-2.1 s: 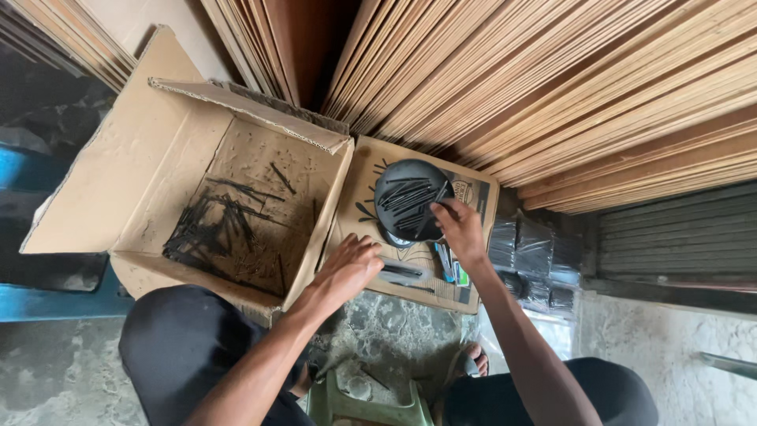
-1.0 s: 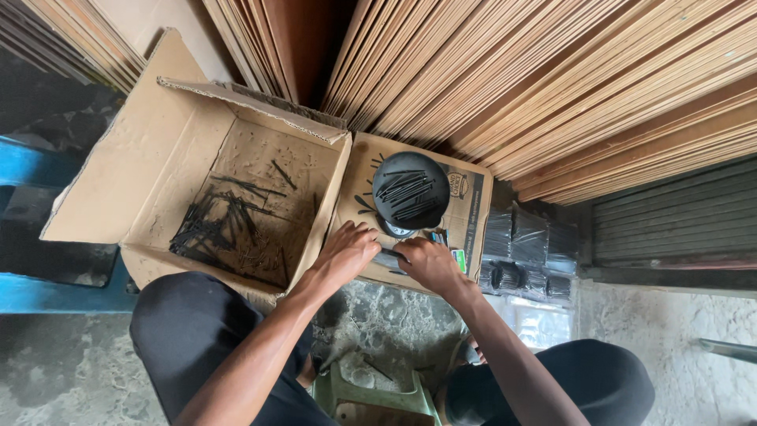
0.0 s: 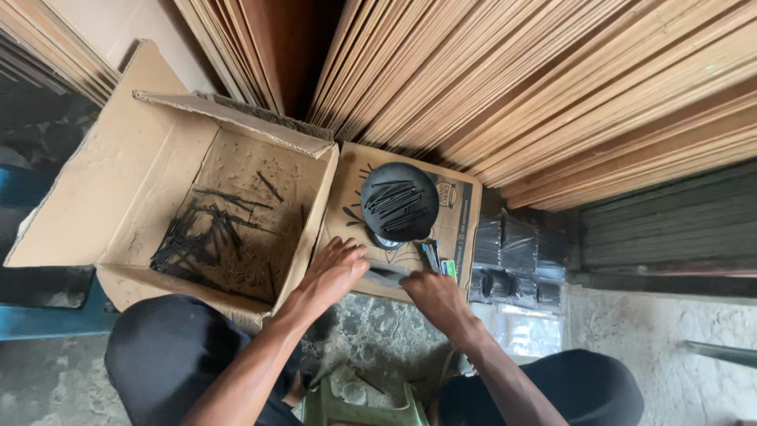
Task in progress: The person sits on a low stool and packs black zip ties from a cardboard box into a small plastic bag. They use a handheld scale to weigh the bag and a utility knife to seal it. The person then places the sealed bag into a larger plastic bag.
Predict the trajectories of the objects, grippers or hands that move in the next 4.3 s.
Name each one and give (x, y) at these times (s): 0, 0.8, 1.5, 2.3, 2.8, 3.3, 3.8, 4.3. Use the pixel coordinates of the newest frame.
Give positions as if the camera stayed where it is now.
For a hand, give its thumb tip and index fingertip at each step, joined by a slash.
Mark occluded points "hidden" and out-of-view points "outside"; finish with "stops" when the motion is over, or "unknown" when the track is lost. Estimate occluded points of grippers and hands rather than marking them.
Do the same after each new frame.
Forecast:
bunch of black zip ties: hidden hidden (382, 203) (380, 265) (385, 271) hidden hidden hidden
left hand: (357, 269)/(351, 277) (365, 277)/(367, 275) (366, 273)/(363, 277) (353, 268)/(352, 274) stops
right hand: (406, 290)/(406, 292) (391, 187)/(389, 185) (387, 203)/(380, 193) (392, 272)/(389, 265) (405, 287)/(405, 286) (418, 239)/(415, 229) (400, 222)/(393, 218) (399, 226)/(398, 219)

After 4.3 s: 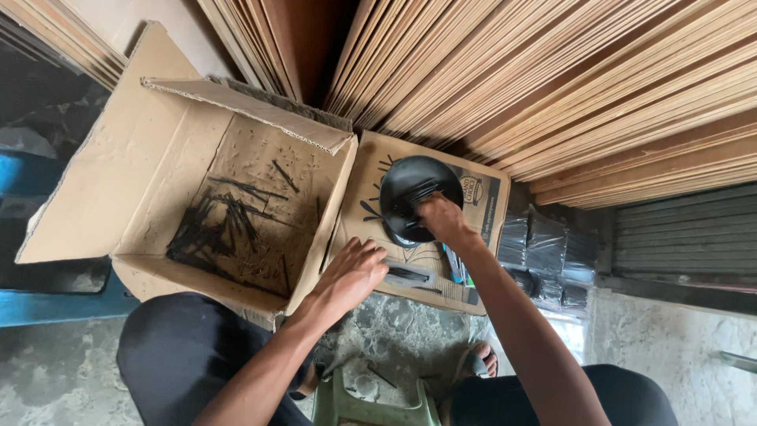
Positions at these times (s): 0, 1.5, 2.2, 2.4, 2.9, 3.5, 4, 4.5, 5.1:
bunch of black zip ties: (418, 214) (410, 264) (399, 269) (398, 268) hidden hidden hidden hidden hidden
bunch of black zip ties: hidden hidden hidden hidden hidden hidden (439, 200) (428, 205) (423, 203)
right hand: (421, 224)/(419, 216) (411, 271)/(405, 261) (410, 275)/(410, 277) (414, 275)/(414, 277) (435, 268)/(432, 267) (418, 221)/(413, 220) (427, 206)/(439, 197) (431, 220)/(422, 208) (423, 214)/(418, 213)

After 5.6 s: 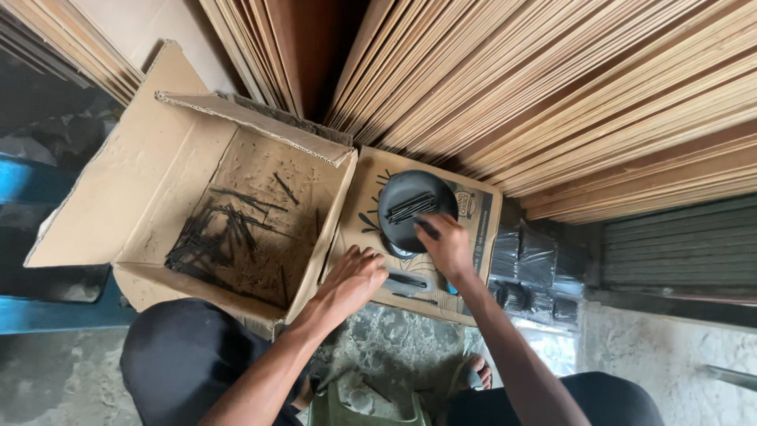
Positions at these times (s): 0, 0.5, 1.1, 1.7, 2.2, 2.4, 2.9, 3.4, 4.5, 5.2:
bunch of black zip ties: (427, 228) (406, 279) (398, 278) hidden hidden hidden hidden hidden hidden hidden
bunch of black zip ties: hidden hidden hidden hidden (413, 212) (433, 208) (417, 222) (416, 221) (424, 268) (397, 277)
right hand: (417, 229)/(416, 222) (416, 278)/(414, 267) (396, 305)/(409, 293) (426, 230)/(418, 221) (413, 224)/(408, 222) (425, 209)/(429, 202) (428, 225)/(431, 220) (420, 233)/(417, 224) (418, 273)/(421, 263) (407, 286)/(405, 284)

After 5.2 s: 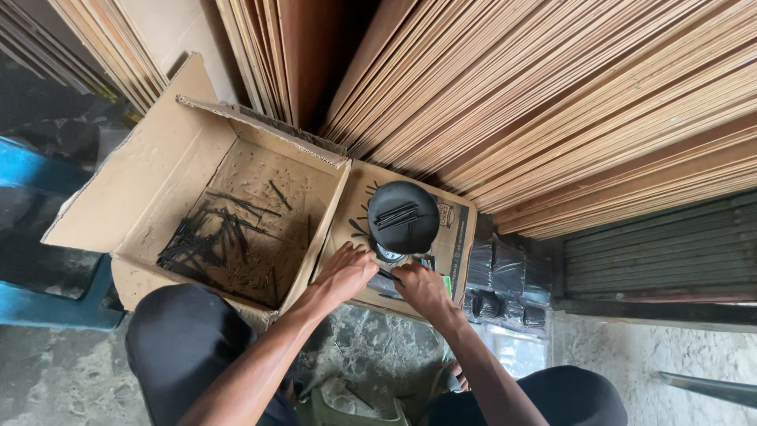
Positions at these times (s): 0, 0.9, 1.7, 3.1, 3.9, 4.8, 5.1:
small clear plastic bag: (384, 284) (385, 282) (396, 270) (396, 277) (387, 282) (386, 280) (392, 274)
bunch of black zip ties: hidden hidden (401, 218) (399, 220) (399, 272) hidden hidden
right hand: (397, 283)/(395, 281) (397, 282)/(404, 285) (405, 227)/(402, 226) (399, 235)/(398, 235) (405, 277)/(397, 272) (403, 275)/(400, 270) (402, 226)/(397, 218)

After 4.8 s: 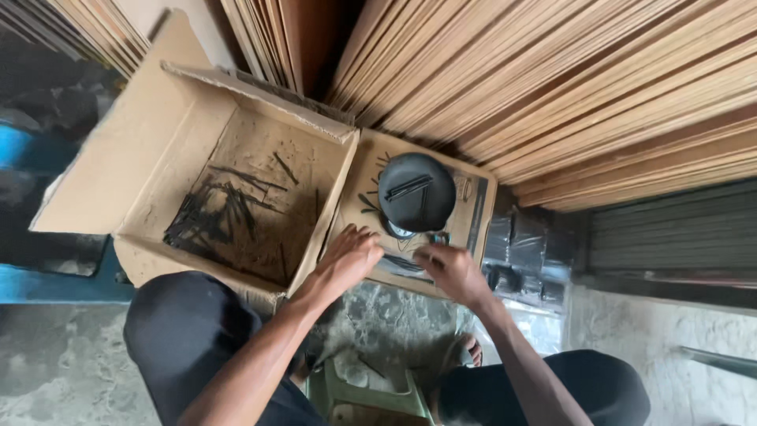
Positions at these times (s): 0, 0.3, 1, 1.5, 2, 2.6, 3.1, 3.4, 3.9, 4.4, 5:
bunch of black zip ties: hidden (417, 190) (411, 190) (420, 194) (418, 193) (435, 231) (403, 254) (398, 257) hidden hidden hidden
right hand: (416, 261)/(413, 255) (417, 203)/(411, 194) (411, 205)/(404, 200) (420, 194)/(422, 203) (417, 194)/(422, 202) (442, 226)/(443, 226) (411, 261)/(414, 263) (402, 265)/(407, 262) (411, 281)/(419, 275) (426, 204)/(429, 209) (415, 207)/(426, 212)

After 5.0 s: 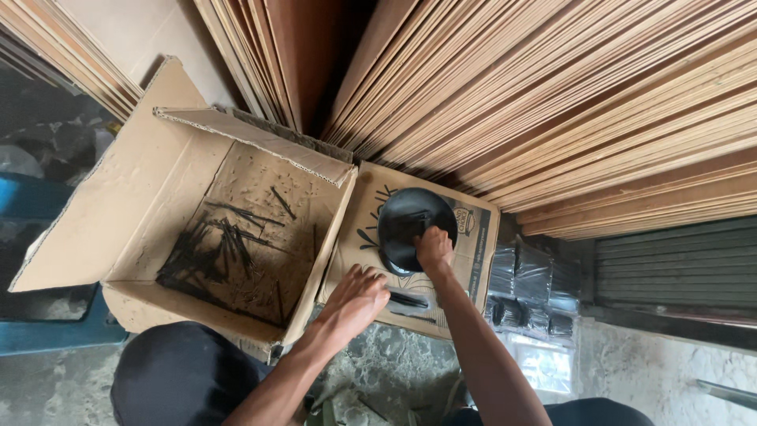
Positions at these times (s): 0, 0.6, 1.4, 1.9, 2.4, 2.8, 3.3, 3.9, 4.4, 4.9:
bunch of black zip ties: (422, 228) (430, 239) (417, 293) (405, 296) (404, 291) (402, 293) hidden hidden hidden hidden
right hand: (415, 239)/(426, 244) (431, 248)/(435, 247) (415, 302)/(412, 288) (414, 303)/(406, 296) (414, 304)/(414, 303) (424, 302)/(422, 308) (429, 300)/(423, 305) (421, 249)/(422, 250) (412, 226)/(423, 239) (411, 229)/(420, 235)

